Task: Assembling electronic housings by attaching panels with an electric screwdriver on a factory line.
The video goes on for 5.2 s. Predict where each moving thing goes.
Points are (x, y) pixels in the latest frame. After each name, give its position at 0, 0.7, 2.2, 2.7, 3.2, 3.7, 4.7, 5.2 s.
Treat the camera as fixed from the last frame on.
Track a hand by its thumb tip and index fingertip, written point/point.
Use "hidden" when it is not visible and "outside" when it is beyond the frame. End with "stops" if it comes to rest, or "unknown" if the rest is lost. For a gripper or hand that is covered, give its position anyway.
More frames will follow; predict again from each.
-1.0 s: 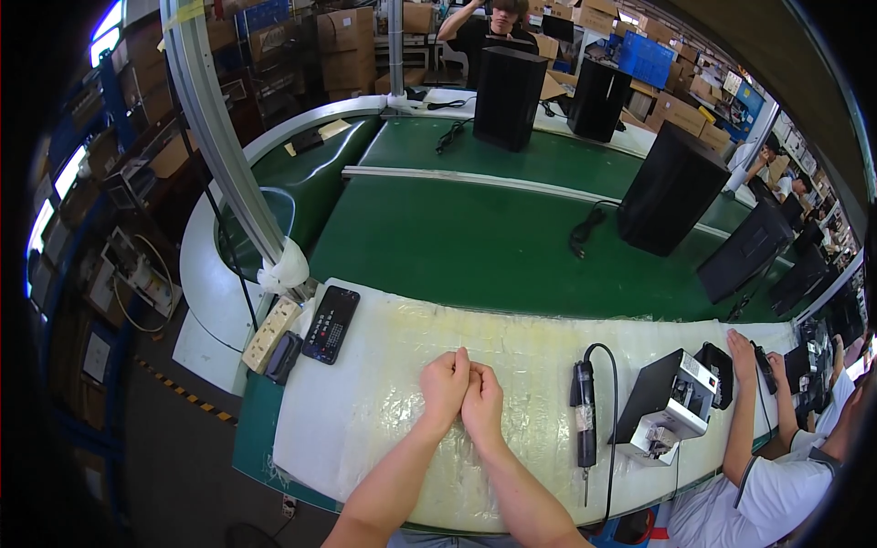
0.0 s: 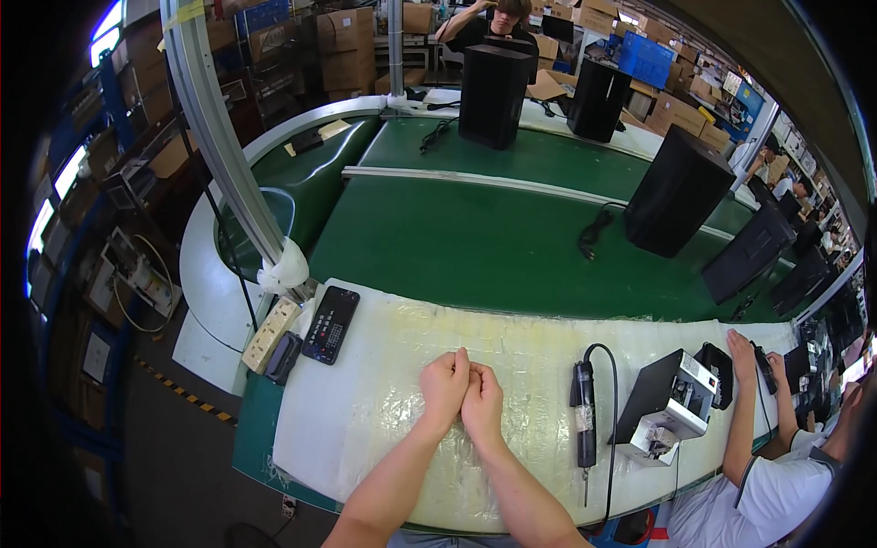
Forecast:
black vented housing with power cord: (518, 48) (518, 48) (518, 48) (518, 48) (518, 48) (518, 48) (669, 271) (412, 334)
left hand: (463, 351)/(461, 369) (463, 350)/(461, 369) (462, 351)/(461, 369) (462, 351)/(461, 369) (455, 352)/(455, 370) (507, 264)/(503, 259) (652, 206)/(618, 216) (248, 292)/(284, 285)

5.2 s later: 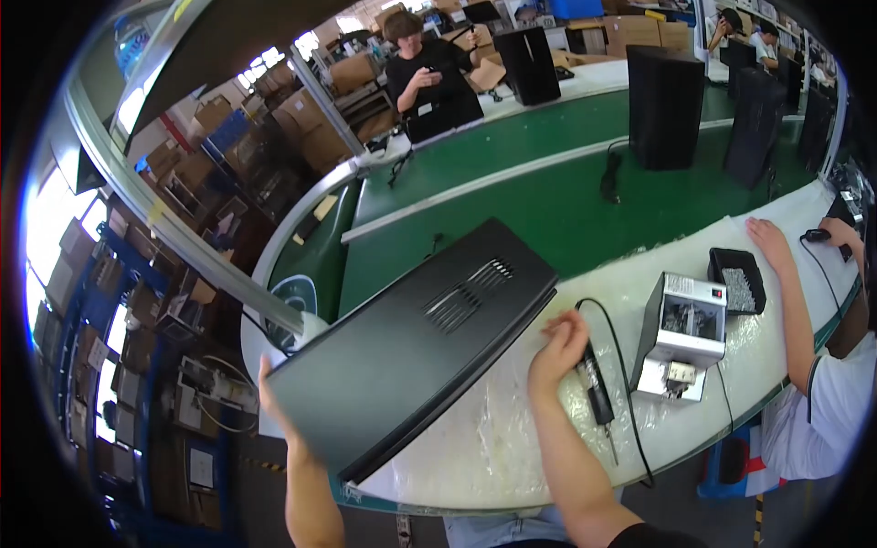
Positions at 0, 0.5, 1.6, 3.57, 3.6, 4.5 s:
black corded electric screwdriver: (593, 381) (581, 359) (738, 364) (683, 322) (700, 328) (320, 425)
black vented housing with power cord: (411, 349) (438, 453) (470, 442) (467, 443) (460, 444) (511, 455)
left hand: (271, 357)/(294, 345) (315, 455)/(339, 453) (499, 397)/(498, 361) (425, 444)/(424, 400) (410, 449)/(413, 405) (452, 459)/(441, 413)
right hand: (567, 323)/(567, 311) (578, 356)/(590, 336) (734, 349)/(768, 337) (685, 271)/(727, 246) (706, 284)/(745, 263) (302, 449)/(351, 303)

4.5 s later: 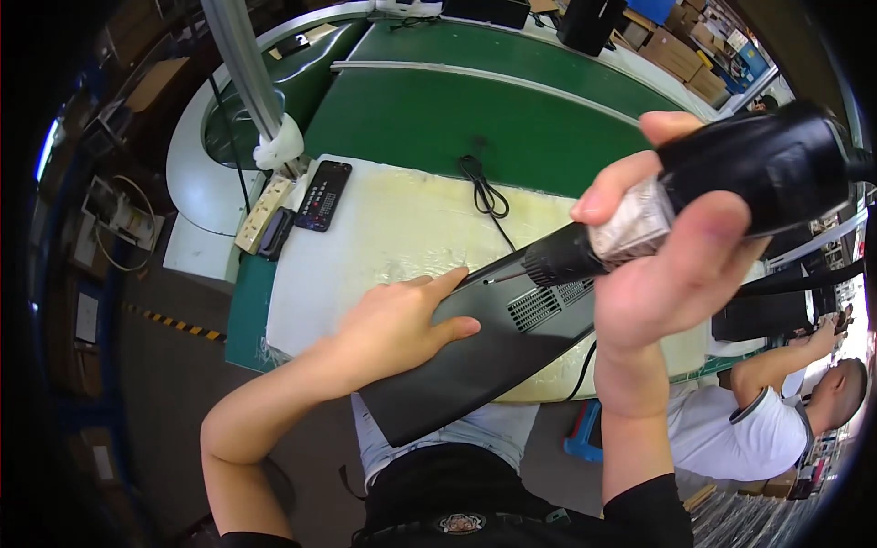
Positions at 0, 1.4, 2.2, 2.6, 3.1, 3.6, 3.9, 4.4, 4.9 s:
black corded electric screwdriver: (671, 205) (717, 308) (813, 87) (797, 76) (779, 59) (784, 310) (709, 317) (763, 282) (597, 135)
black vented housing with power cord: (480, 342) (440, 304) (593, 270) (589, 269) (583, 270) (511, 260) (544, 266) (476, 309) (465, 327)
left hand: (474, 326)/(459, 270) (312, 171)/(329, 196) (651, 217)/(620, 151) (645, 219)/(615, 154) (639, 221)/(611, 151) (406, 244)/(412, 228) (485, 197)/(476, 218) (502, 223)/(488, 237) (464, 302)/(443, 277)
right hand: (759, 223)/(718, 118) (723, 297)/(753, 297) unknown

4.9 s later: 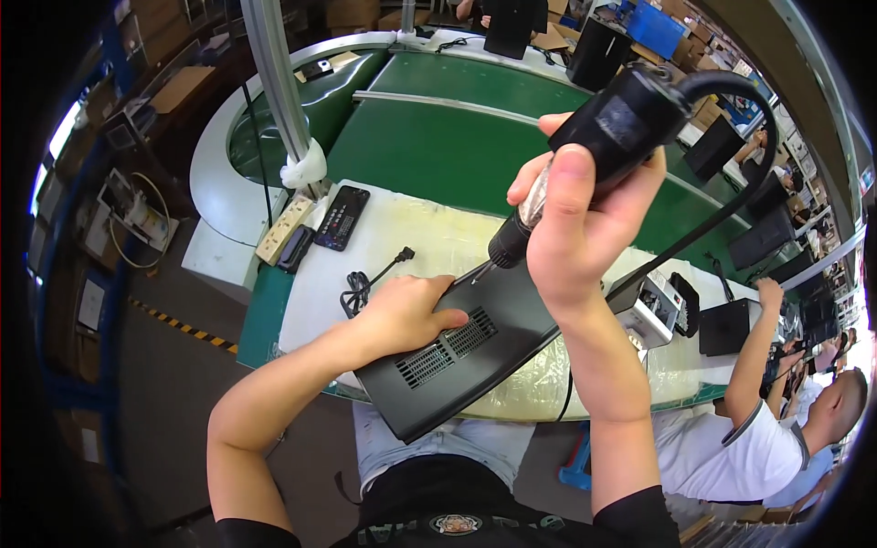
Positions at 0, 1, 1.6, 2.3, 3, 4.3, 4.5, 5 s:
black corded electric screwdriver: (569, 175) (709, 248) (696, 342) (510, 201) (476, 207) (700, 343) (630, 288) (443, 227)
black vented housing with power cord: (466, 342) (490, 328) (509, 313) (491, 345) (497, 348) (517, 315) (508, 316) (491, 355)
left hand: (466, 319)/(448, 297) (382, 348)/(373, 329) (409, 338)/(395, 311) (432, 338)/(417, 309) (429, 337)/(415, 309) (415, 338)/(405, 310) (426, 338)/(413, 310) (436, 340)/(418, 309)
right hand: (574, 149)/(610, 113) (728, 241)/(733, 210) (719, 335)/(729, 316) (493, 221)/(553, 128) (446, 225)/(496, 146) (720, 334)/(723, 305) (707, 307)/(680, 186) (412, 248)/(465, 157)

